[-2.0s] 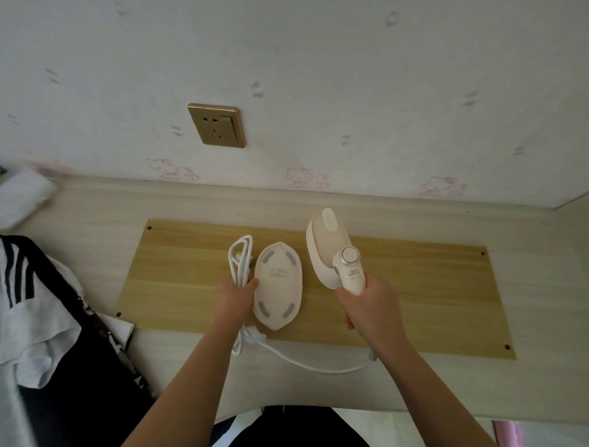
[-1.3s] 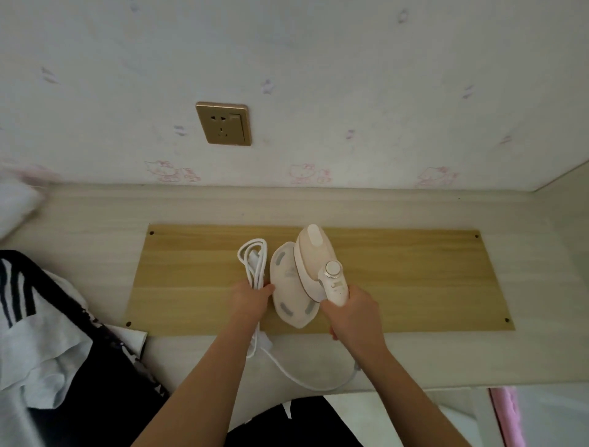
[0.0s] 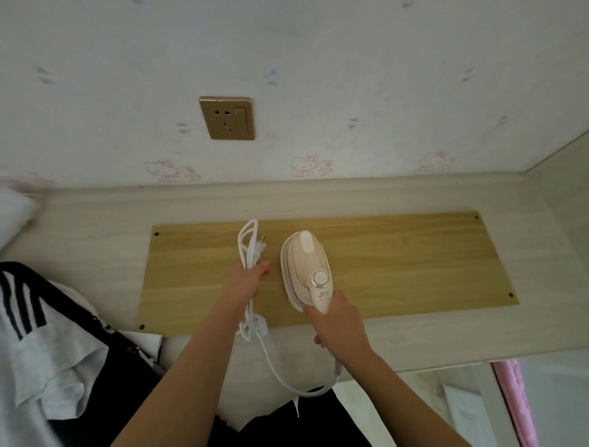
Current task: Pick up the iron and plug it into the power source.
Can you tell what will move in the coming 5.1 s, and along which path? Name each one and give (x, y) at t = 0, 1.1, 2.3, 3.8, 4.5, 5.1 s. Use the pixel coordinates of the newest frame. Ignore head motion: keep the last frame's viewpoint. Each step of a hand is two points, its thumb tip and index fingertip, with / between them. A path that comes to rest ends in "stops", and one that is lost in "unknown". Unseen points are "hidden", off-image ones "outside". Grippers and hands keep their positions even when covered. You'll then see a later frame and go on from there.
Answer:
white power plug with cord: (257, 249) (274, 227) (350, 149) (254, 167) (236, 165) (222, 143)
left hand: (266, 262)/(269, 271) (266, 255)/(278, 265) (165, 298)/(171, 306) (218, 208)/(231, 199) (225, 190)/(229, 186) (221, 165)/(230, 160)
right hand: (305, 305)/(319, 307) (263, 238)/(259, 232) (333, 161)/(338, 151) (233, 181)/(263, 171) (244, 165)/(252, 155) (224, 150)/(229, 138)

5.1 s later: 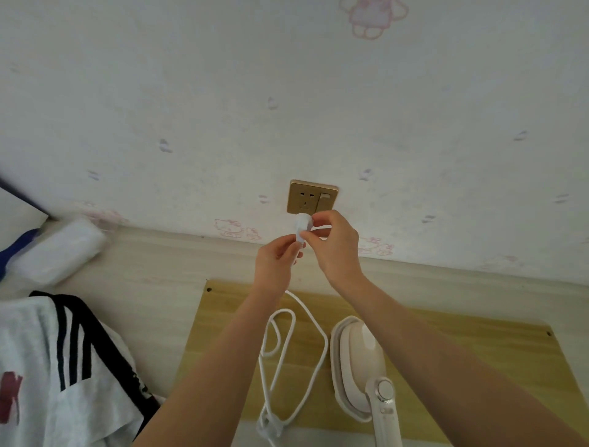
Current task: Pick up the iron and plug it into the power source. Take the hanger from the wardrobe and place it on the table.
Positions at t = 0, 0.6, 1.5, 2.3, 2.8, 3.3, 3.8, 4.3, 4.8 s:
white power plug with cord: (303, 224) (302, 215) (303, 212) (303, 212) (303, 212) (303, 212) hidden hidden hidden
left hand: (295, 242)/(304, 239) (298, 233)/(306, 226) (296, 223)/(303, 221) (285, 241)/(290, 241) (327, 356)/(333, 342) outside outside unknown
right hand: (304, 231)/(310, 220) (305, 221)/(310, 208) (308, 215)/(312, 209) (329, 257)/(329, 246) (385, 397)/(380, 367) outside unknown

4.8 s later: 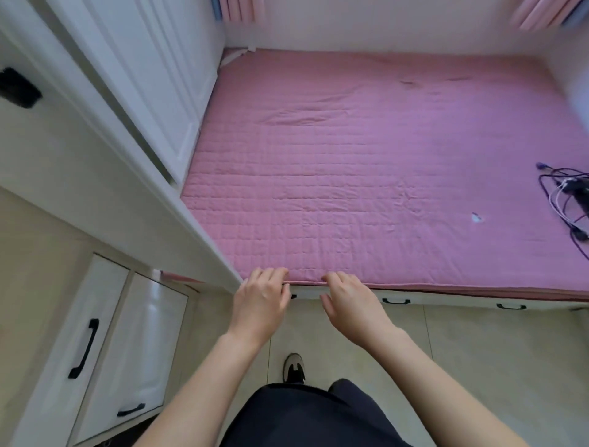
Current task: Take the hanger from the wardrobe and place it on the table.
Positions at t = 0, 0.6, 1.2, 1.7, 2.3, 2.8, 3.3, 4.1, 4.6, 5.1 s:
left hand: (285, 286)/(286, 275) (288, 220)/(282, 214) (224, 196)/(216, 190) (192, 170)/(184, 168) (45, 89)/(30, 91) outside outside outside outside outside
right hand: (323, 292)/(326, 282) (316, 211)/(313, 206) (249, 167)/(246, 165) (187, 133)/(184, 136) (82, 63)/(68, 63) outside outside outside outside outside

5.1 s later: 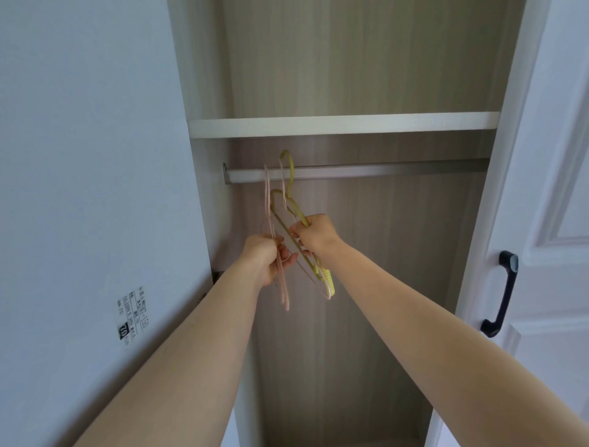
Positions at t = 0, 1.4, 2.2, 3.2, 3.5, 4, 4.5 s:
bunch of yellow and pink hangers: (294, 240) outside hidden hidden hidden hidden outside
left hand: (280, 245)/(285, 242) outside unknown
right hand: (295, 227)/(292, 234) outside unknown

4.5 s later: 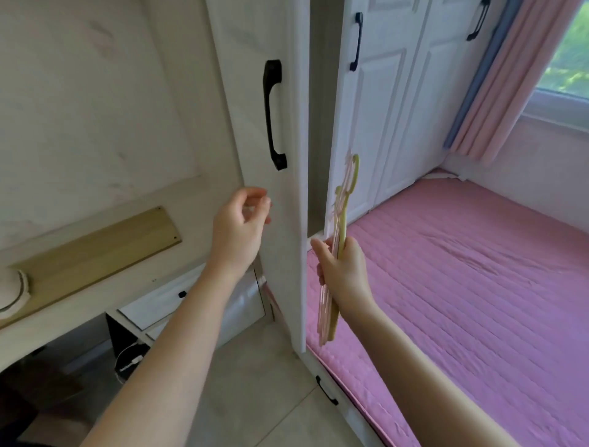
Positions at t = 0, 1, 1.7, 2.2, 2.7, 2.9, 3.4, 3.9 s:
bunch of yellow and pink hangers: (336, 249) (370, 188) (416, 142) (403, 113) (373, 99) (368, 97) (359, 101) (356, 100)
white wardrobe door with black handle: (271, 170) (291, 150) (314, 98) (307, 84) (290, 70) (287, 67) (279, 67) (280, 66)
left hand: (265, 198)/(269, 195) (320, 142)/(301, 94) (378, 111)/(369, 85) (345, 102)/(362, 74) (330, 99)/(349, 75) (328, 96)/(344, 74) (320, 97)/(335, 72) (316, 97)/(333, 74)
right hand: (316, 238)/(325, 250) (330, 199)/(351, 197) (381, 154)/(397, 151) (367, 125)/(382, 123) (342, 112)/(356, 108) (335, 111)/(350, 104) (323, 113)/(339, 106) (321, 113)/(336, 109)

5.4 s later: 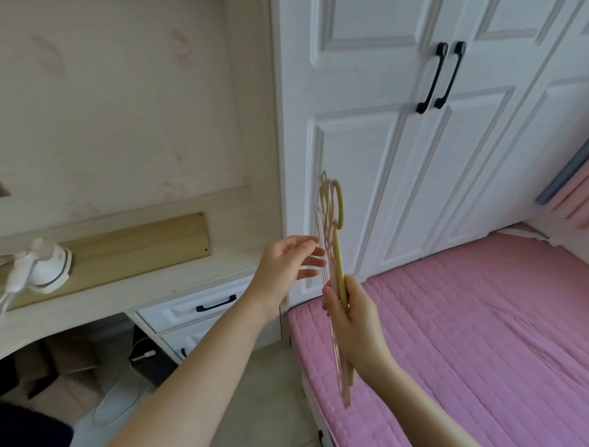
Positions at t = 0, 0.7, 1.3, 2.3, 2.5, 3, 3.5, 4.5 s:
bunch of yellow and pink hangers: (335, 272) (168, 327) (169, 254) (179, 213) (190, 215) (208, 217) (218, 222) (223, 224)
left hand: (311, 243)/(320, 244) (175, 298)/(172, 302) (156, 237)/(159, 236) (163, 201)/(168, 200) (175, 205)/(182, 204) (190, 209)/(197, 209) (211, 223)/(210, 222) (216, 232)/(210, 228)
right hand: (327, 288)/(331, 302) (173, 366)/(172, 366) (187, 254)/(184, 261) (200, 208)/(199, 218) (209, 212)/(212, 209) (226, 214)/(227, 214) (233, 220)/(236, 219) (236, 226)/(240, 223)

